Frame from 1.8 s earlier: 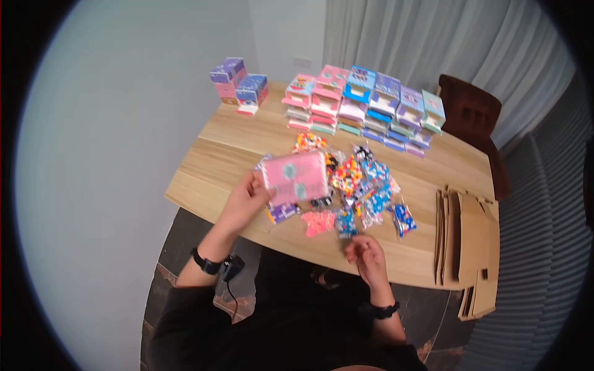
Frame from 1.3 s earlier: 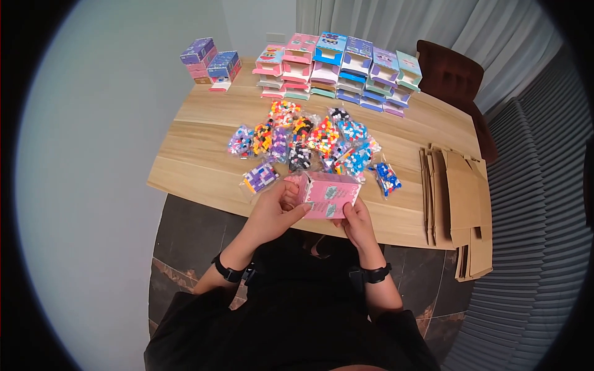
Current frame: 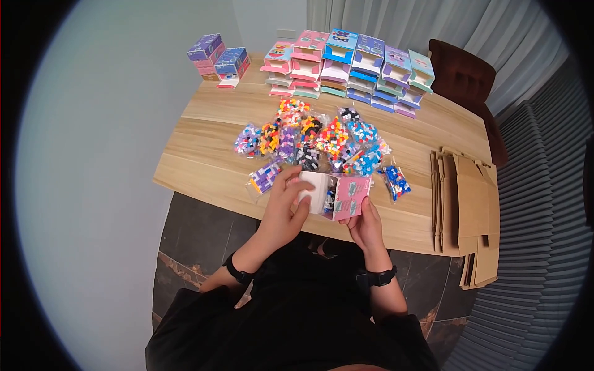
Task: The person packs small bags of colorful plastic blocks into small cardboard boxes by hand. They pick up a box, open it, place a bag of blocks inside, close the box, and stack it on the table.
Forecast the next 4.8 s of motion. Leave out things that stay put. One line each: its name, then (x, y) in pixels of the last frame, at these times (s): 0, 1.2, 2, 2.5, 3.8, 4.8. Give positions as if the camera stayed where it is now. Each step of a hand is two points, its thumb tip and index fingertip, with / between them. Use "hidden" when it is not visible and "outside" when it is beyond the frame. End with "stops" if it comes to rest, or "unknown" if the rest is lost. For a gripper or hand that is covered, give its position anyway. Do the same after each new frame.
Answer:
bag of white, blue and yellow blocks: (329, 199) (315, 201) (317, 195) (316, 194) (290, 117) (296, 122)
left hand: (306, 201)/(310, 184) (310, 206)/(310, 204) (311, 201)/(309, 198) (302, 195)/(301, 193) (276, 104)/(276, 101) (291, 126)/(295, 115)
right hand: (369, 197)/(350, 195) (366, 203)/(355, 187) (366, 201)/(355, 187) (371, 200)/(359, 186) stops

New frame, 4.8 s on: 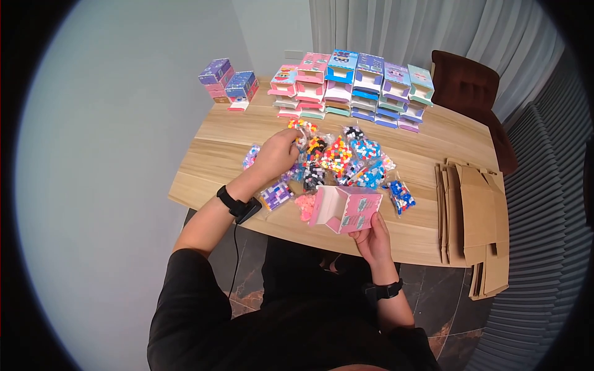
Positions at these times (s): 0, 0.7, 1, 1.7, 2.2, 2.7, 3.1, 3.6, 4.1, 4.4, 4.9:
pink box with teal pictures: (355, 209) (355, 208) (349, 211) (279, 97) (279, 68) (285, 72) stops
left hand: (296, 146)/(300, 136) (304, 153)/(303, 139) (322, 207)/(322, 196) (257, 92)/(261, 97) (267, 63)/(264, 75) (278, 67)/(276, 71) (279, 66)/(275, 70) (232, 89)/(231, 86) (245, 96)/(246, 83) (245, 94)/(247, 86) (237, 99)/(240, 90)
right hand: (377, 213)/(365, 203) (378, 213)/(365, 204) (374, 214)/(363, 203) (376, 215)/(361, 209) (372, 217)/(359, 212) (366, 218)/(356, 213) stops

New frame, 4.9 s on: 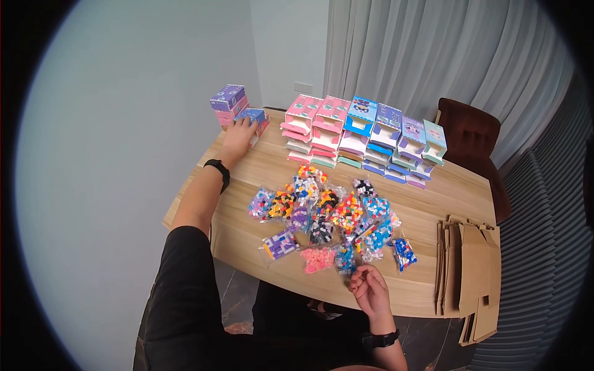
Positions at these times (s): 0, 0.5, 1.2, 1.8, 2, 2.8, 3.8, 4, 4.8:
blue cartoon box: (252, 118) (250, 149) (346, 278) (339, 276) (340, 275) (337, 278) (337, 283) (337, 279) (349, 275)
bag of white and pink blocks: hidden hidden hidden hidden hidden (329, 269) (322, 274) (319, 265) (329, 193)
left hand: (249, 134)/(254, 125) (231, 164)/(227, 148) (330, 297)/(331, 272) (322, 280)/(320, 261) (324, 278)/(320, 260) (312, 261)/(310, 259) (319, 280)/(321, 278) (308, 260)/(311, 260) (319, 208)/(323, 202)
right hand: (371, 274)/(362, 269) (371, 274)/(362, 269) (342, 298)/(343, 275) (345, 291)/(350, 267) (347, 289)/(353, 265) (349, 292)/(354, 267) (347, 295)/(351, 271) (354, 290)/(355, 268) (378, 281)/(363, 266)

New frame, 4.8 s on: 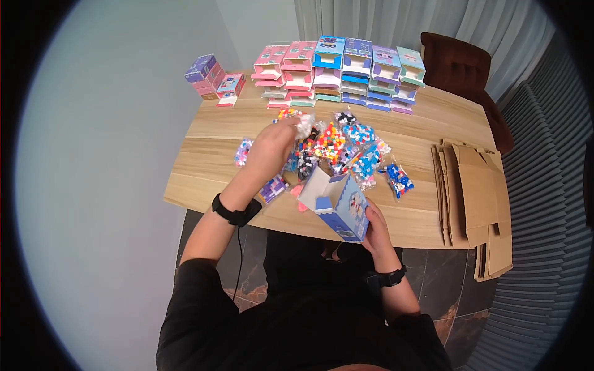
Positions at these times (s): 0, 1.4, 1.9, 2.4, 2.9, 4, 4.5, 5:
blue cartoon box: (342, 206) (312, 231) (252, 52) (268, 52) stops
pink and blue Hello Kitty box: (231, 85) (231, 85) (231, 85) (229, 85) (228, 85) (215, 133) (213, 139) (210, 148)
left hand: (293, 139)/(295, 132) (291, 217)/(295, 210) (236, 52)/(238, 59) (251, 46)/(253, 55) (220, 93)/(220, 97) (218, 169)/(216, 164) (221, 152)/(203, 143) (203, 160)/(190, 146)
right hand: (369, 207)/(353, 195) (357, 222)/(343, 211) (348, 222)/(340, 217) (347, 222)/(339, 217) (346, 218)/(338, 214) stops

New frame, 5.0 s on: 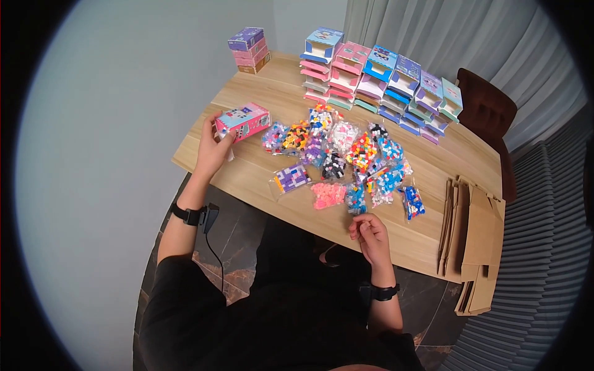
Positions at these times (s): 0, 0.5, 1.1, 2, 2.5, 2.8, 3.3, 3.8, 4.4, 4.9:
pink and blue Hello Kitty box: (243, 122) (347, 203) (359, 213) (367, 201) (380, 203) (378, 205) (377, 204) (365, 205) (349, 214) (268, 79)
bag of white, blue, black and yellow blocks: hidden (321, 200) (332, 209) (325, 200) (290, 159) (304, 126) (318, 122) (297, 109) stops
left hand: (233, 131)/(222, 113) (321, 225)/(336, 174) (331, 219)/(330, 202) (304, 193)/(306, 193) (269, 162)/(266, 153) (291, 135)/(284, 133) (309, 143)/(302, 138) (336, 192)/(337, 183) (333, 215)/(334, 196) (251, 82)/(253, 88)
right hand: (363, 224)/(356, 219) (379, 222)/(361, 199) (384, 228)/(377, 208) (385, 216)/(383, 203) (401, 216)/(395, 201) (399, 217)/(394, 200) (399, 215)/(393, 201) (388, 216)/(382, 202) (383, 223)/(374, 207) (384, 220)/(375, 211)

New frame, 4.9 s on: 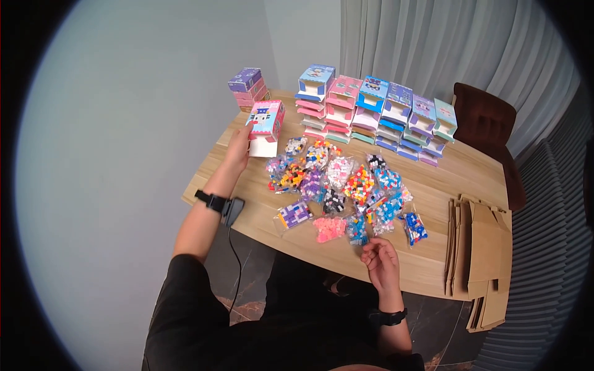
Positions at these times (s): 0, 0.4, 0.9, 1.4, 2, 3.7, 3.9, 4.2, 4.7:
pink and blue Hello Kitty box: (265, 122) (281, 120) (290, 118) stops
left hand: (251, 125)/(254, 129) (274, 118)/(266, 125) (285, 115)/(278, 123) (282, 117)/(281, 120) (272, 126)/(274, 122) (294, 139)/(295, 133) (299, 144)/(294, 134) (303, 154)/(299, 134) (287, 153)/(296, 139)

